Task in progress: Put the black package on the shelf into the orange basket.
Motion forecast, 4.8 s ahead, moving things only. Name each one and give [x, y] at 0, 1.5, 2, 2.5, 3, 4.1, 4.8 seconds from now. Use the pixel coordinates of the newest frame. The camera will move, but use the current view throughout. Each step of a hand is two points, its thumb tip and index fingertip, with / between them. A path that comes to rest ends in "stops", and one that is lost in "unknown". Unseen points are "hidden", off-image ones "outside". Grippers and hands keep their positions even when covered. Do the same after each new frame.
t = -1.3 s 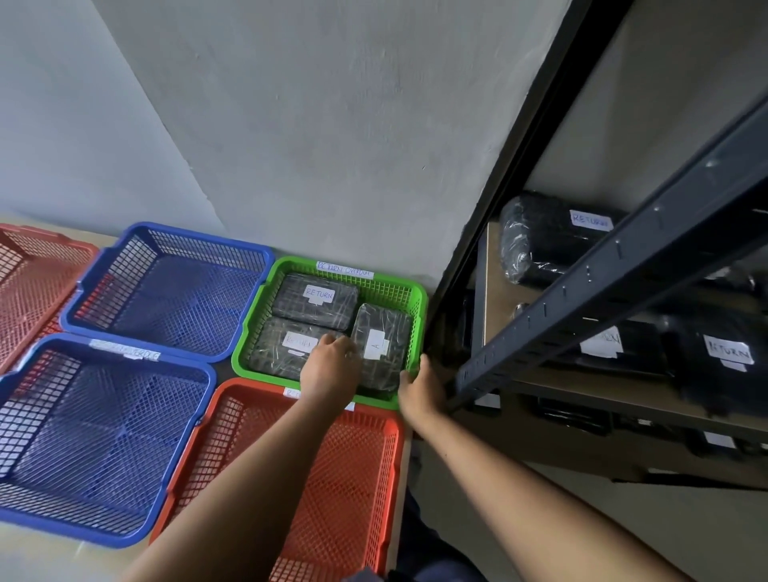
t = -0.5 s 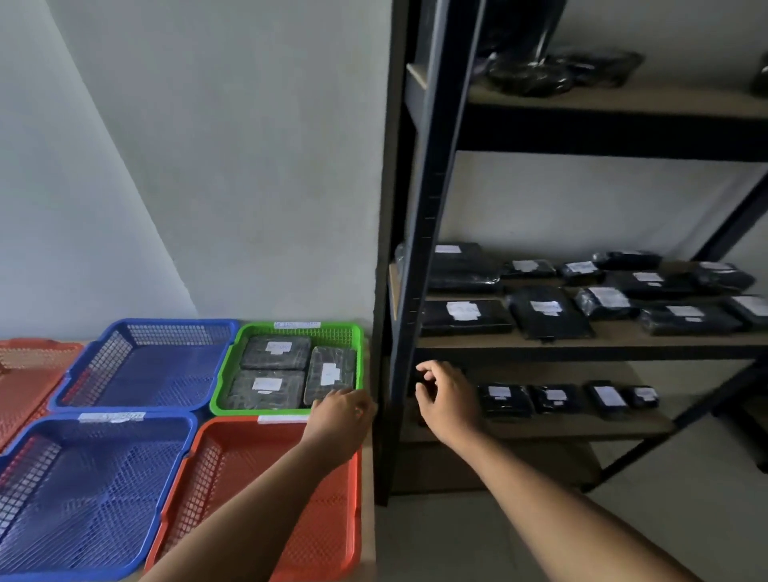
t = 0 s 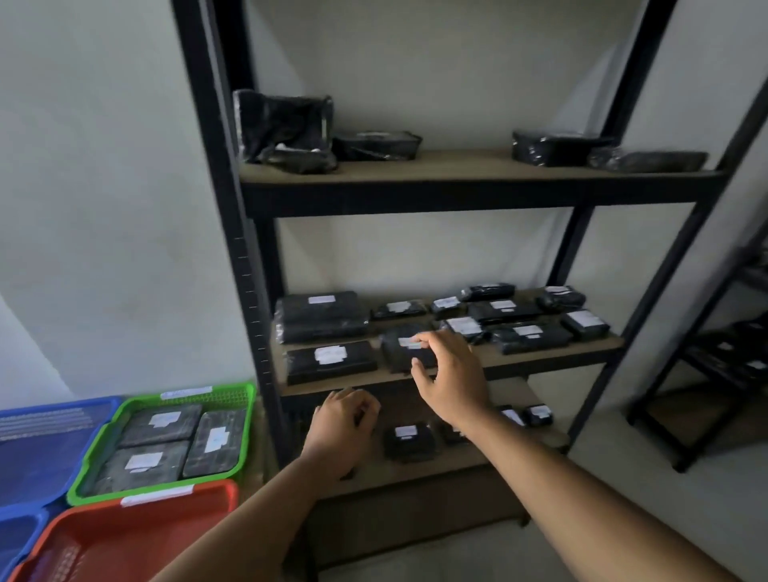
black package labeled B: [554, 149] [554, 149] [560, 146] [563, 126] [570, 122] [546, 136] [326, 352]
left hand: [375, 403]/[379, 406] [563, 169]/[540, 172] [565, 171]/[541, 169] [563, 172]/[541, 169] [565, 171]/[545, 169] [451, 276]/[432, 264] [278, 498]/[249, 478]
right hand: [416, 361]/[416, 342] [581, 122]/[595, 110] [577, 138]/[599, 137] [582, 117]/[589, 110] [585, 115]/[597, 104] [565, 149]/[574, 149] [355, 339]/[368, 332]

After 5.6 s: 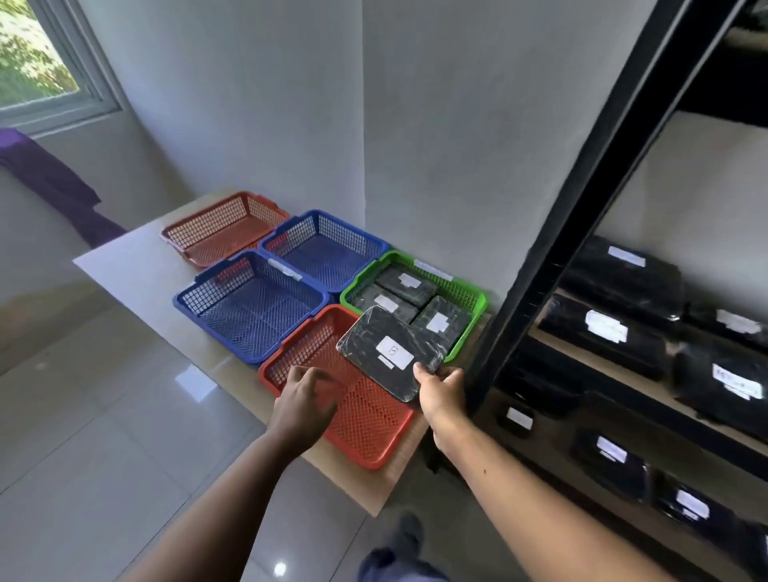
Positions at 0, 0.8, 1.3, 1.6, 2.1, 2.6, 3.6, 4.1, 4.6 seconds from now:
black package labeled B: [390, 353] [357, 362] [351, 355] [347, 349] stops
left hand: [339, 404]/[335, 380] [311, 339]/[300, 316] [307, 321]/[306, 322] [307, 321]/[306, 321] [308, 312]/[308, 303] [379, 339]/[390, 332] outside unknown
right hand: [417, 364]/[434, 373] [378, 376]/[390, 381] [359, 376]/[382, 379] [358, 368]/[380, 371] [374, 362]/[386, 364] [450, 351]/[470, 337] unknown

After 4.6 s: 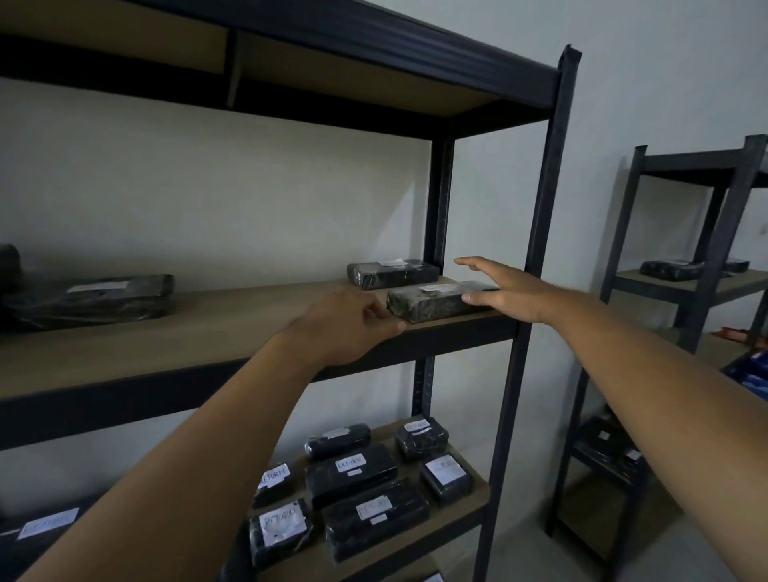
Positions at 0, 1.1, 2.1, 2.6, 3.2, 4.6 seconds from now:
taped black RETURN package: [442, 301] [460, 288] [402, 486] outside hidden hidden
left hand: [409, 323]/[386, 320] [408, 323]/[382, 315] outside/[301, 576] outside unknown
right hand: [460, 296]/[455, 262] [459, 311]/[477, 262] [410, 526]/[430, 453] outside unknown

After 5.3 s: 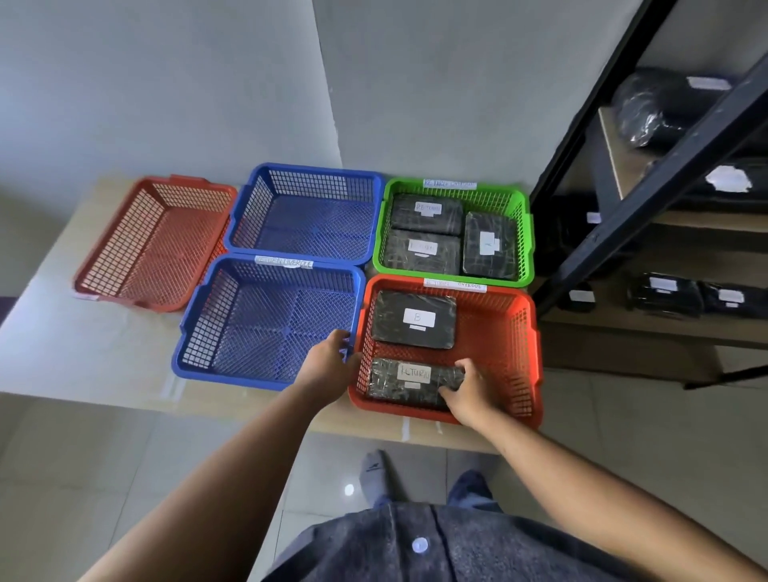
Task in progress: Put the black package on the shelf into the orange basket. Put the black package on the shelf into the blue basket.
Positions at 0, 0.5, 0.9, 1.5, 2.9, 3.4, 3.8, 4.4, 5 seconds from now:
left hand: [358, 354]/[349, 336] [390, 315]/[394, 295] [502, 319]/[512, 304] outside unknown
right hand: [438, 389]/[454, 367] [498, 348]/[511, 322] [652, 323]/[680, 290] outside unknown

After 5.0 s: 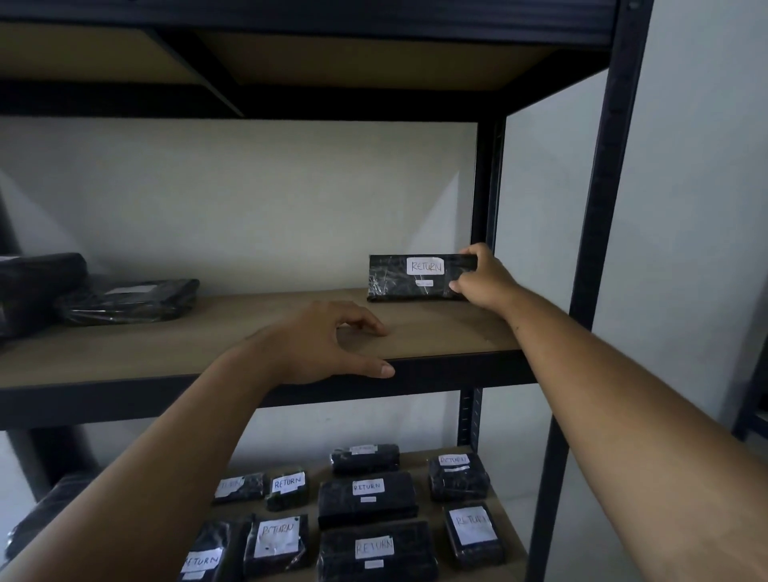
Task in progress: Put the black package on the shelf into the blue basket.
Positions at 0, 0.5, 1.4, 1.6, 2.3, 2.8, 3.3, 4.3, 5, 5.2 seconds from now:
slim black RETURN package: [421, 277] [414, 270] [92, 502] outside outside outside outside outside outside outside
left hand: [388, 370]/[385, 331] [392, 368]/[368, 339] outside outside outside outside outside outside outside outside
right hand: [457, 282]/[461, 256] [466, 272]/[462, 242] [195, 447]/[159, 424] outside outside outside outside outside outside outside

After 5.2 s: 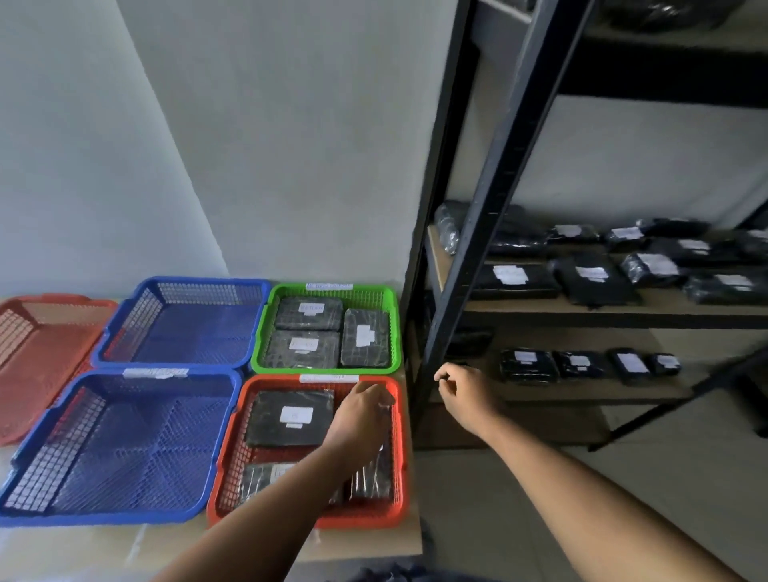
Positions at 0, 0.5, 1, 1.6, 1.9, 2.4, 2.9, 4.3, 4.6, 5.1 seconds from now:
long black RETURN package with wide label: [512, 280] [512, 280] [512, 280] [508, 277] [511, 277] [519, 275] [514, 307] [278, 396] [233, 363] [202, 350]
left hand: [378, 410]/[391, 402] [462, 375]/[466, 369] [515, 325]/[516, 302] [508, 333]/[508, 305] [509, 339]/[509, 306] [506, 335]/[513, 306] [468, 371]/[477, 363] [196, 495]/[203, 481] [143, 444]/[142, 415] [147, 351]/[144, 340]
right hand: [444, 382]/[437, 382] [554, 328]/[544, 328] [548, 291]/[545, 267] [537, 295]/[536, 258] [539, 298]/[542, 260] [549, 297]/[553, 257] [550, 332]/[551, 292] [313, 426]/[319, 373] [263, 387]/[268, 345] [232, 350]/[214, 313]

